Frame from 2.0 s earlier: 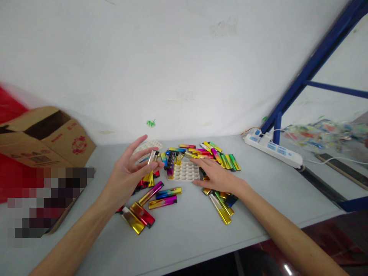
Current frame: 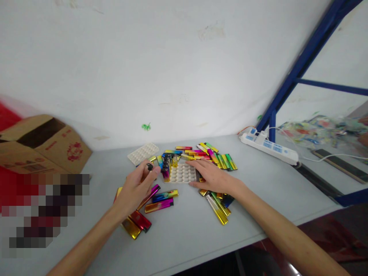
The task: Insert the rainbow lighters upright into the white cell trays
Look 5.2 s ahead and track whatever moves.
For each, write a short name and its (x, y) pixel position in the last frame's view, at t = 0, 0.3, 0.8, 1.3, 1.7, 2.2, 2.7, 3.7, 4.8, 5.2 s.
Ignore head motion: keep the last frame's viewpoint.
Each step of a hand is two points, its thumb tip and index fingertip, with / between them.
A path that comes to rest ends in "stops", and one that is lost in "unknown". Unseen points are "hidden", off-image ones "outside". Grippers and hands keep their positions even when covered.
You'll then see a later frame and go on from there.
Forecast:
silver-gold lighter: (149, 168) (149, 160) (168, 162) (168, 162) hidden hidden hidden hidden hidden hidden
blue-gold lighter: (166, 195) (166, 195) (166, 195) (166, 195) (166, 195) (166, 185) (151, 170) (150, 178) (168, 164) (169, 164)
left hand: (160, 167)/(151, 177) (155, 150)/(154, 157) (182, 165)/(179, 164) (182, 163)/(179, 159) (171, 188)/(167, 187) (166, 188)/(163, 186) (158, 164)/(159, 170) (161, 178)/(152, 188) (178, 165)/(178, 163) (177, 166)/(177, 164)

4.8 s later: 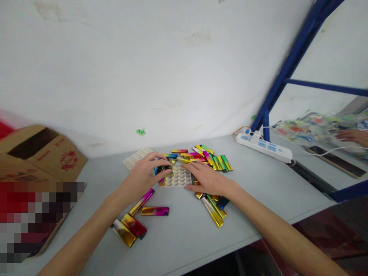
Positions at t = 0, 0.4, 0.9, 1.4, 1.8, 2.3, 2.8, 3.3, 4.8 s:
magenta-gold lighter: (155, 211) (155, 211) (156, 210) (157, 189) (143, 182) (142, 189) (139, 183) (149, 167) (167, 175)
left hand: (172, 169)/(172, 167) (171, 170)/(172, 168) (157, 215)/(162, 207) (165, 193)/(163, 196) (153, 177)/(147, 193) (152, 186)/(145, 200) (152, 179)/(147, 189) (156, 159)/(156, 161) (147, 199)/(140, 200)

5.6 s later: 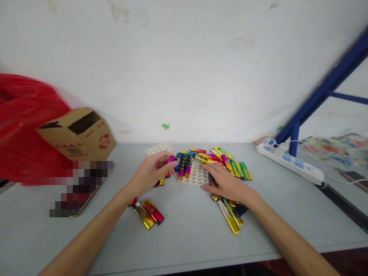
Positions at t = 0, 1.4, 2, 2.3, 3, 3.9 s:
magenta-gold lighter: (170, 161) (166, 166) (173, 160) (185, 170) (186, 172) (187, 176)
left hand: (177, 163)/(172, 166) (175, 164)/(167, 175) (177, 158)/(177, 163) (188, 170)/(189, 165) (189, 176)/(191, 173) (161, 160)/(159, 160)

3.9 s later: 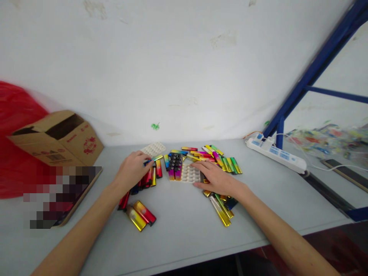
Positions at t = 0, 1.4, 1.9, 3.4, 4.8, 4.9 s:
red-gold lighter: (146, 163) (159, 154) (150, 160) (183, 162) stops
red-gold lighter: (159, 169) (159, 169) (159, 169) (159, 169) (159, 162) (158, 160)
left hand: (152, 161)/(151, 162) (163, 155)/(161, 154) (154, 151)/(157, 162) (187, 161)/(189, 160) (163, 163)/(157, 170) (162, 159)/(158, 164)

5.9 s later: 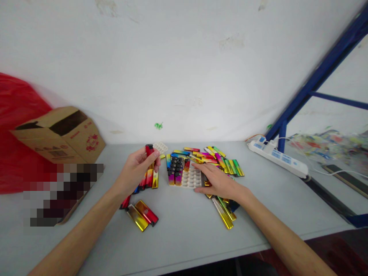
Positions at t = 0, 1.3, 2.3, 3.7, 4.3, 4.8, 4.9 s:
red-gold lighter: (150, 156) (158, 154) (186, 164) stops
silver-gold lighter: (155, 179) (155, 179) (155, 179) (148, 160) (147, 160) (151, 162) (159, 163)
left hand: (161, 152)/(159, 159) (161, 145)/(162, 152) (187, 159)/(189, 153) (152, 150)/(152, 162) (154, 160)/(147, 173) (160, 154)/(154, 155) (167, 152)/(164, 156)

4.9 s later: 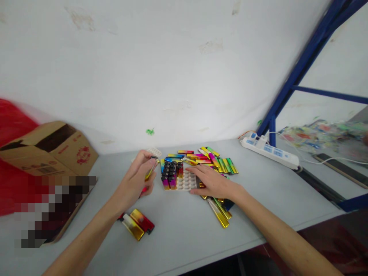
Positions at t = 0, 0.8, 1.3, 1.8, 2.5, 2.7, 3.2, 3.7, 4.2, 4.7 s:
silver-gold lighter: (149, 171) (179, 172) (180, 175) (180, 175) (180, 175) (180, 175) (180, 175) (180, 175) (180, 175) hidden
blue-gold lighter: (153, 164) (153, 164) (153, 164) (151, 163) (141, 157) (144, 160) (143, 164) (143, 170) (147, 169) (179, 177)
left hand: (158, 158)/(155, 163) (181, 175)/(181, 175) (157, 161)/(158, 160) (152, 165)/(154, 163) (144, 154)/(140, 157) (147, 159)/(141, 159) (146, 160)/(147, 160) (146, 162)/(145, 175) (150, 160)/(152, 164) (177, 179)/(180, 175)

